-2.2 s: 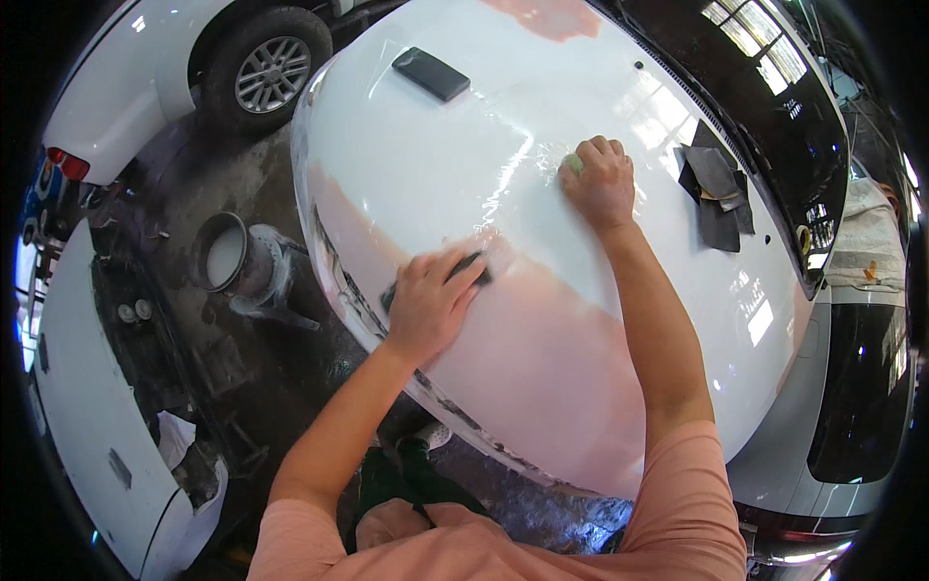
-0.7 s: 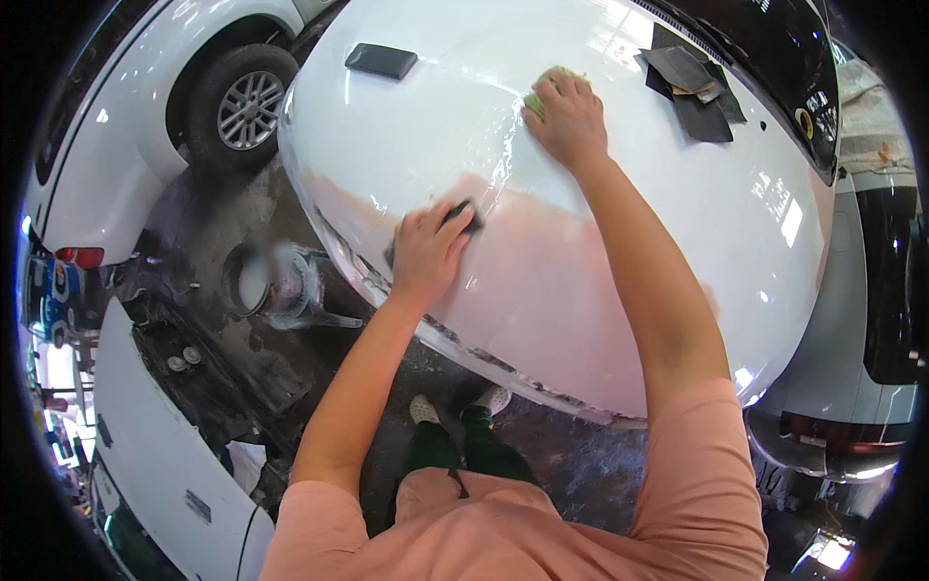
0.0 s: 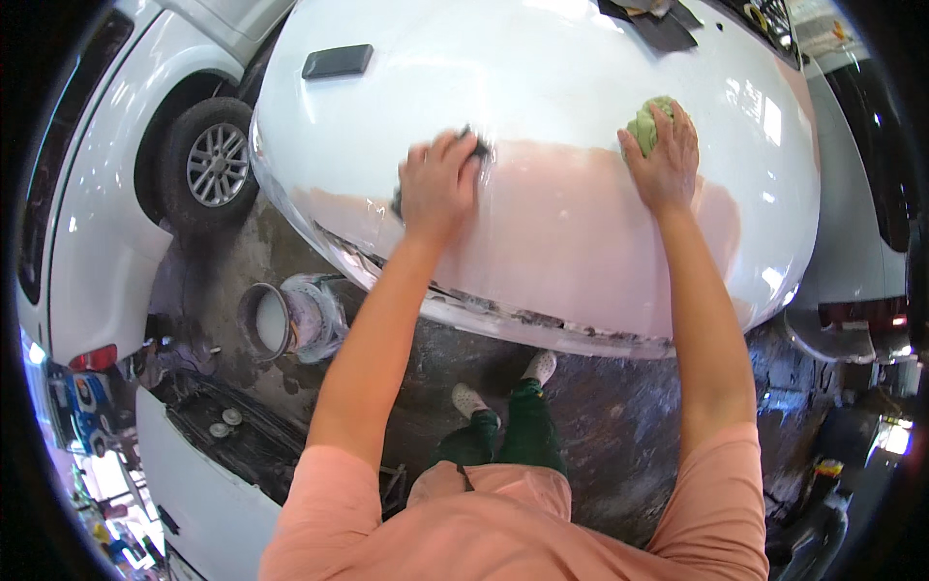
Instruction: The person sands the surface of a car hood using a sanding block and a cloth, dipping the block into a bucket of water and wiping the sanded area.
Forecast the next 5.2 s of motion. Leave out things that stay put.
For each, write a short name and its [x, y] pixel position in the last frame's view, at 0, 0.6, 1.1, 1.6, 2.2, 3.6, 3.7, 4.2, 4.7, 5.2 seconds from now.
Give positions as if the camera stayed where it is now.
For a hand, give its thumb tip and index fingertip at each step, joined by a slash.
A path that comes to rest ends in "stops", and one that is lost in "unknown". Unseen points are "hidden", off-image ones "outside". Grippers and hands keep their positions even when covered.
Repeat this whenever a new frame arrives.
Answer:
black sanding block wrapped in sandpaper: [441, 174] [450, 200] [445, 230] [447, 212] [443, 185] [437, 249] [436, 234] [450, 173] [461, 163] [459, 207]
left hand: [473, 166]/[472, 139] [475, 192]/[468, 162] [469, 219]/[462, 192] [470, 203]/[461, 175] [468, 192]/[461, 164] [457, 251]/[453, 225] [461, 229]/[458, 202] [479, 173]/[479, 144] [485, 170]/[485, 141] [482, 201]/[482, 173]

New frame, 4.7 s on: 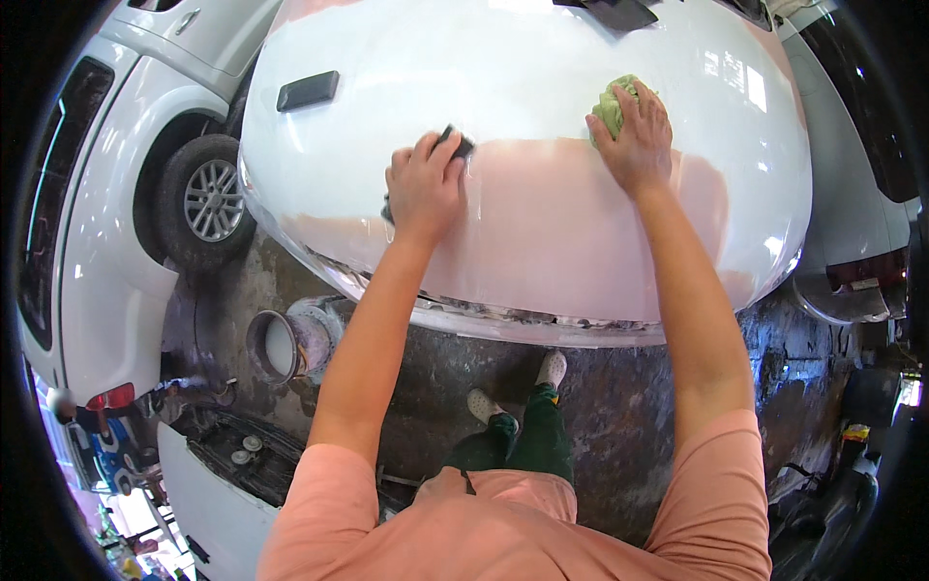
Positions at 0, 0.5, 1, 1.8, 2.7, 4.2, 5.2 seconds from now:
black sanding block wrapped in sandpaper: [431, 173] [435, 217] [436, 253] [416, 393] [491, 517] [384, 518] [225, 441]
light green cloth: [618, 105] [621, 103] [618, 106] [447, 52] [512, 287] [510, 370] [298, 358]
left hand: [455, 177]/[452, 148] [457, 207]/[452, 181] [458, 241]/[452, 215] [429, 394]/[413, 380] [490, 513]/[480, 511] [374, 495]/[367, 492] [224, 430]/[216, 420]
right hand: [592, 117]/[616, 87] [593, 118]/[616, 87] [597, 118]/[618, 86] [436, 80]/[426, 59] [546, 323]/[512, 317] [504, 357]/[510, 333] [290, 354]/[298, 346]

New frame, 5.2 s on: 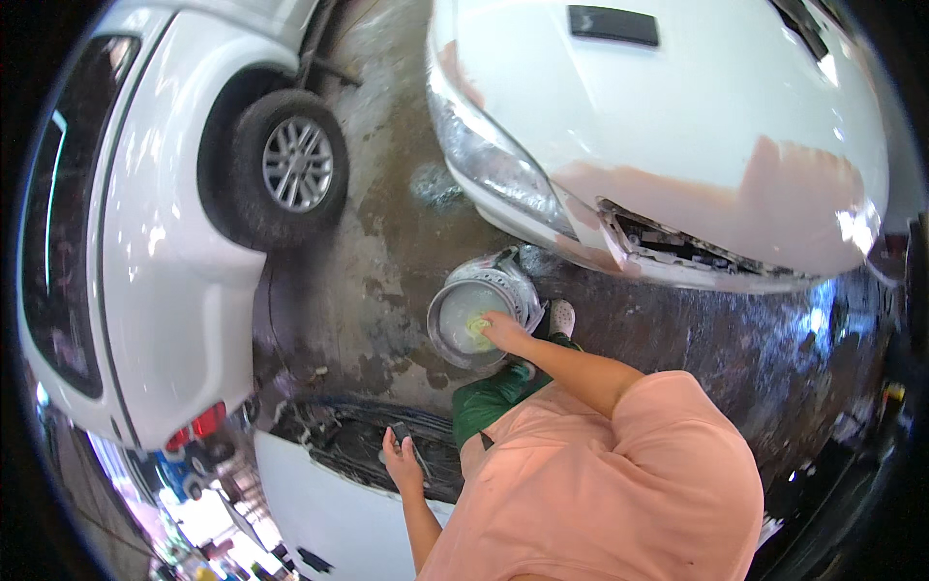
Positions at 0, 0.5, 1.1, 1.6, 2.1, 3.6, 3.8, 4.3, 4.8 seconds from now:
black sanding block wrapped in sandpaper: [409, 450] [393, 305] [421, 314] [471, 337] [604, 376] [669, 460] [678, 481] [714, 496] [714, 495]
light green cloth: [480, 330] [485, 325] [462, 314] [508, 331] [633, 364] hidden hidden [642, 425] [642, 425]
round water bucket: [472, 320] [472, 320] [455, 306] [501, 322] [623, 349] [646, 425] stops
pale plastic stool: [498, 286] [513, 286] [492, 284] [527, 299] [622, 348] [642, 372] stops
left hand: [407, 438]/[388, 428] [404, 301]/[400, 287] [430, 307]/[435, 282] [480, 327]/[485, 307] [621, 374]/[619, 353] [685, 449]/[676, 448] [694, 465]/[678, 456] [711, 502]/[723, 488] [722, 489]/[717, 490]
right hand: [481, 327]/[483, 316] [545, 326]/[544, 325] [519, 324]/[516, 330] [566, 338]/[553, 341] [648, 378]/[639, 375] [651, 469]/[669, 482] [678, 495]/[683, 501] [714, 503]/[710, 503] [702, 501]/[714, 510]

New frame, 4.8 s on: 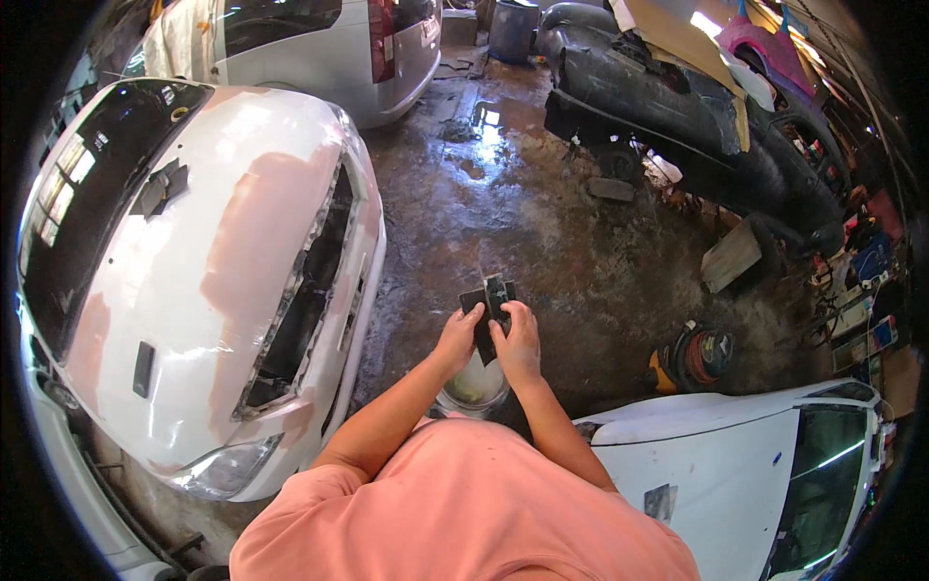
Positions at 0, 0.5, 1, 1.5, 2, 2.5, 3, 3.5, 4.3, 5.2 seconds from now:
black sanding block wrapped in sandpaper: [488, 311] [487, 314] [481, 324] [508, 355] [525, 407] [511, 388] [505, 368] [509, 349] [292, 266] [283, 301]
light green cloth: [461, 384] [461, 384] [461, 384] [461, 384] [460, 398] [470, 377] [494, 381] [402, 356] [192, 258] [192, 261]
left hand: [481, 304]/[487, 306] [480, 304]/[486, 307] [481, 313]/[483, 307] [494, 349]/[482, 346] [472, 402]/[463, 395] [470, 384]/[468, 377] [504, 381]/[485, 369] [403, 355]/[397, 347] [204, 265]/[189, 242] [206, 266]/[191, 243]
right hand: [493, 325]/[505, 305] [490, 334]/[503, 306] [494, 330]/[499, 307] [504, 365]/[513, 347] [520, 411]/[527, 402] [507, 387]/[508, 385] [499, 372]/[502, 364] [501, 341]/[505, 341] [286, 275]/[293, 256] [279, 303]/[285, 285]

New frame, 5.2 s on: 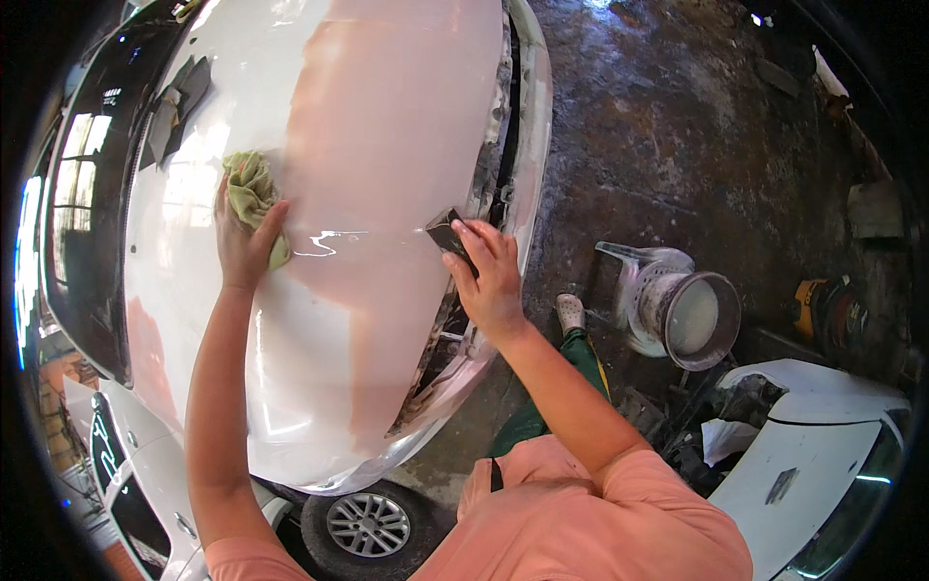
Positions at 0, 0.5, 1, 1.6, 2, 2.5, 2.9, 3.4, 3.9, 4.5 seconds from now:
black sanding block wrapped in sandpaper: [457, 244] [479, 160] [465, 183] [466, 191] [475, 205] [478, 217] [483, 231] [440, 225] [400, 222] [475, 219]
light green cloth: [254, 198] [258, 191] [262, 193] [260, 193] [244, 202] [238, 267] [243, 266] [257, 256] [256, 257] [260, 265]
left hand: [281, 203]/[243, 172] [284, 199]/[247, 167] [288, 198]/[247, 165] [286, 200]/[245, 168] [277, 216]/[241, 194] [285, 273]/[241, 252] [289, 271]/[249, 254] [297, 264]/[252, 245] [298, 259]/[254, 243] [290, 268]/[249, 249]
right hand: [449, 247]/[458, 214] [454, 180]/[477, 149] [450, 185]/[470, 158] [456, 206]/[462, 173] [468, 224]/[455, 195] [481, 233]/[458, 219] [480, 243]/[458, 234] [450, 240]/[427, 228] [423, 241]/[396, 228] [477, 239]/[458, 219]

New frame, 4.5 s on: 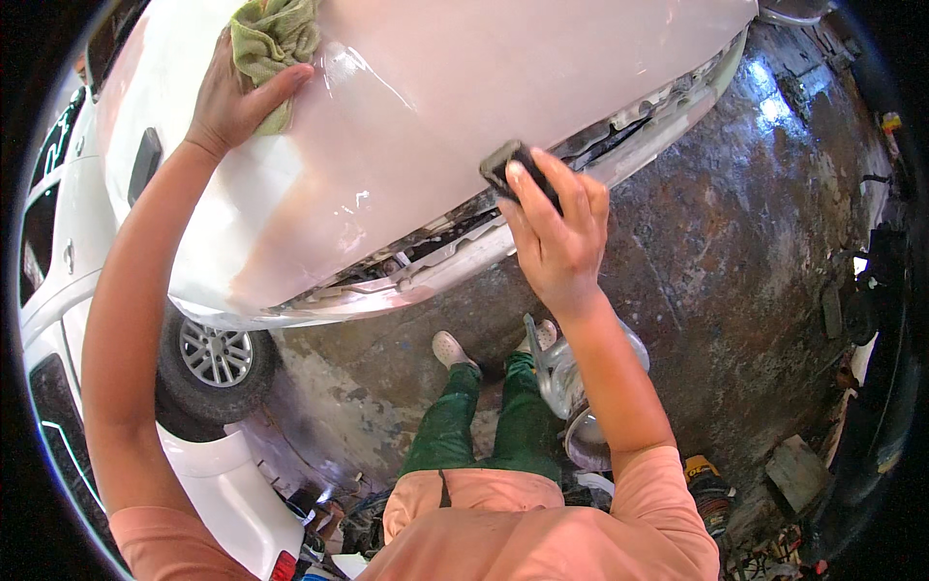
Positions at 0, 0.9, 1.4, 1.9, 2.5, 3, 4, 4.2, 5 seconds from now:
black sanding block wrapped in sandpaper: [525, 180] [530, 148] [528, 142] [511, 215] [543, 149] [492, 186] [508, 214] [498, 197] [554, 144]
light green cloth: [274, 48] [269, 43] [278, 34] outside outside outside outside stops
left hand: [293, 71]/[272, 24] [301, 68]/[284, 25] [305, 65]/[285, 16] [332, 28]/outside [346, 15]/outside [351, 18]/outside [342, 24]/outside stops
right hand: [508, 200]/[510, 165] [489, 180]/[501, 146] [490, 167]/[506, 134] [486, 220]/[510, 191] [512, 157]/[540, 129] [470, 183]/[491, 155] [472, 220]/[504, 194] [469, 204]/[501, 177] [516, 151]/[545, 123]

